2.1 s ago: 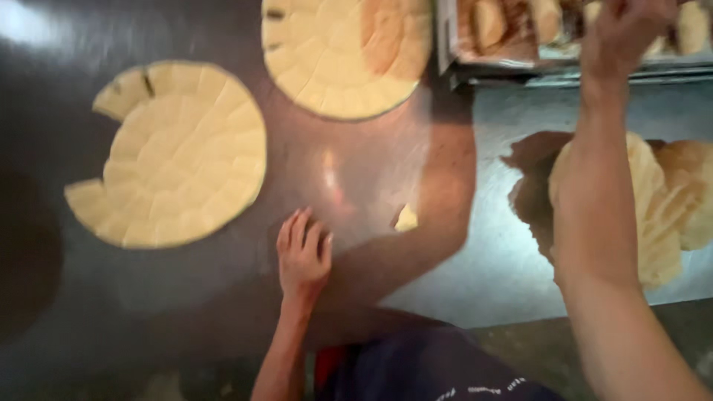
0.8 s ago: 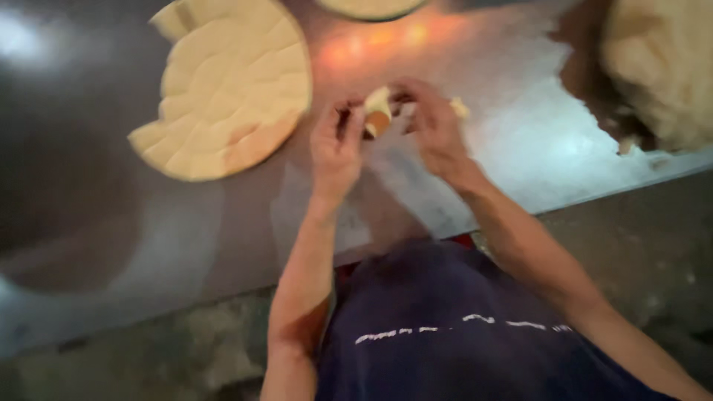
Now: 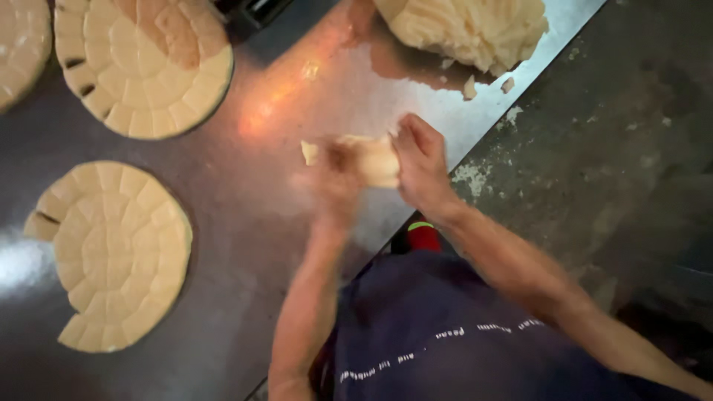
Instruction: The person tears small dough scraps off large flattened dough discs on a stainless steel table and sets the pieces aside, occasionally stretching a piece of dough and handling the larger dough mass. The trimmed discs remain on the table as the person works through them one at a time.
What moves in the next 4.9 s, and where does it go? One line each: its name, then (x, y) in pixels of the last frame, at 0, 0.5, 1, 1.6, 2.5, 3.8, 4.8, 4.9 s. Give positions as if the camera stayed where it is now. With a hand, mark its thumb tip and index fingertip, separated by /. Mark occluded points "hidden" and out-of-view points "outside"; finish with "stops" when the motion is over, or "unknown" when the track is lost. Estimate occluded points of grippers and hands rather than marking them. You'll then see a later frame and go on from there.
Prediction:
small dough piece: (373, 162) (397, 127) (398, 152) (403, 161) (390, 185) hidden hidden hidden
small dough piece: (72, 332) (72, 332) (72, 332) (72, 332) (72, 332) (72, 332) outside outside
left hand: (351, 135)/(345, 140) (410, 198)/(401, 174) (405, 215)/(406, 185) (380, 175)/(392, 159) (358, 204)/(354, 191) (289, 177)/(273, 166) outside outside
right hand: (392, 123)/(388, 139) (528, 58)/(556, 22) (502, 80)/(505, 70) (398, 189)/(398, 172) (414, 207)/(408, 187) unknown

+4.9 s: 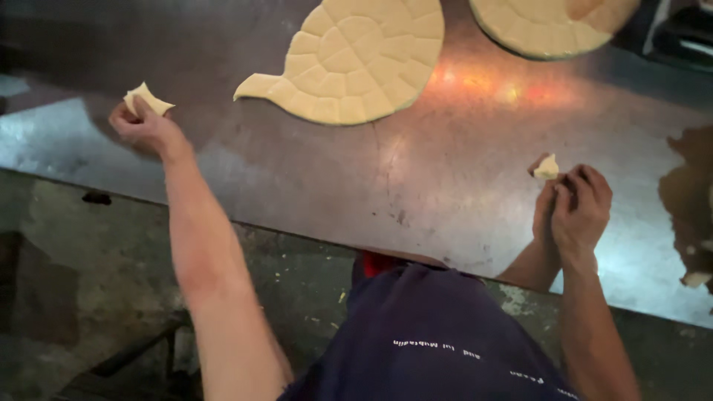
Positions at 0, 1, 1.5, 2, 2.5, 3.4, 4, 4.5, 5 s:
small dough piece: (146, 101) (708, 288) outside (566, 236) (569, 240) (570, 244) (596, 247) hidden hidden
left hand: (143, 97)/(134, 99) (645, 234)/(622, 230) (615, 224)/(626, 191) (492, 288)/(526, 258) (553, 212)/(572, 207) (537, 240)/(557, 224) (488, 184)/(494, 164) (478, 185)/(483, 166) (483, 169)/(485, 151)
right hand: (563, 186)/(570, 178) (682, 239)/(656, 242) (633, 286)/(682, 285) (672, 291)/(683, 286) (562, 257)/(587, 245) (555, 252)/(570, 241) (573, 258)/(577, 228) outside unknown

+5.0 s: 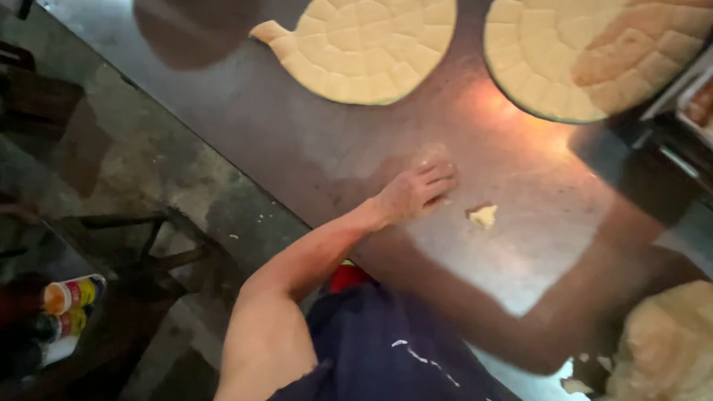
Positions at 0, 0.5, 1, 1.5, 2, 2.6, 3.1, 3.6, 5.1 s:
small dough piece: (270, 33) (287, 36) (173, 65) (457, 243) (510, 315) (487, 288) (484, 292) (473, 296) (459, 305)
left hand: (441, 197)/(449, 181) (305, 41)/(292, 25) (183, 57)/(182, 52) (458, 227)/(463, 220) (544, 260)/(534, 253) (424, 328)/(454, 317) (502, 274)/(518, 272) (442, 282)/(471, 287) (430, 294)/(470, 293)

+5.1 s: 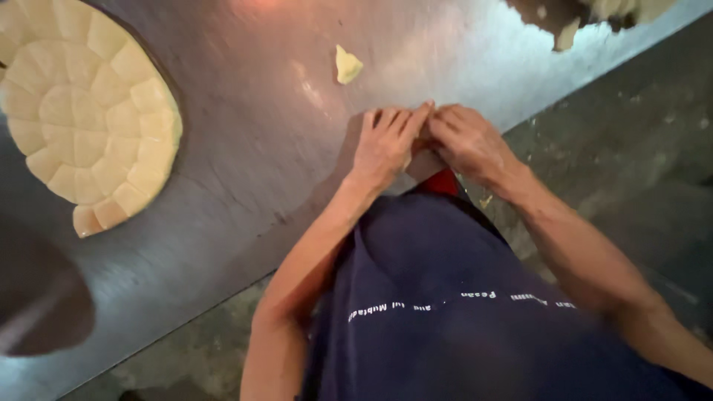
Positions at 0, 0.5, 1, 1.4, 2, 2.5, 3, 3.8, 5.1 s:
small dough piece: (87, 221) (87, 221) (82, 200) (96, 197) (157, 208) (371, 96) (458, 21) (429, 90) (432, 130)
left hand: (411, 142)/(423, 100) (334, 154)/(312, 136) (116, 186)/(76, 194) (108, 184)/(91, 189) (160, 211)/(146, 205) (362, 91)/(362, 87) outside (419, 154)/(430, 118) (412, 143)/(416, 126)

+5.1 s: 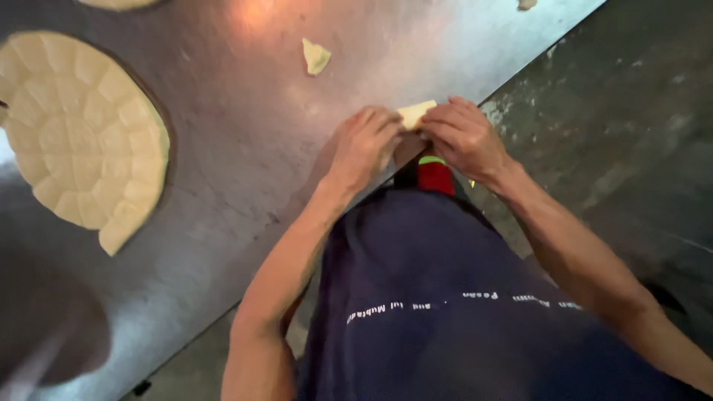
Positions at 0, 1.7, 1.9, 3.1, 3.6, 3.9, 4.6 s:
small dough piece: outside outside outside (283, 59) (409, 64) outside (399, 67)
left hand: (400, 132)/(401, 114) (353, 90)/(343, 77) (181, 65)/(134, 43) (278, 78)/(279, 65) (396, 27)/(386, 30) outside (405, 124)/(408, 105)

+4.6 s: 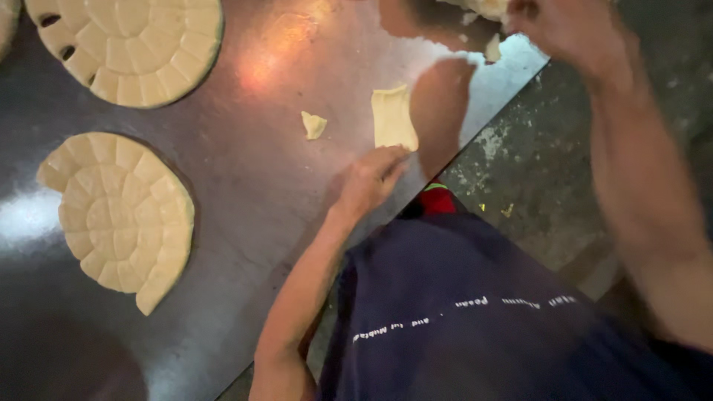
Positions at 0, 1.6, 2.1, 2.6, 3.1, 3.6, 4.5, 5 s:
small dough piece: (393, 118) (390, 158) hidden hidden hidden hidden hidden hidden
small dough piece: (52, 174) (52, 174) (52, 174) (52, 174) (41, 170) outside (295, 134) (350, 116)
left hand: (405, 165)/(406, 148) (343, 162)/(332, 147) (333, 160)/(321, 148) (328, 145)/(316, 133) (77, 150)/(46, 157) outside (295, 102)/(301, 99) (283, 61)/(291, 70)
right hand: (504, 32)/(510, 16) (413, 167)/(397, 149) outside outside (356, 141)/(339, 120) (361, 139)/(343, 119) (324, 103)/(329, 108) (376, 119)/(378, 116)

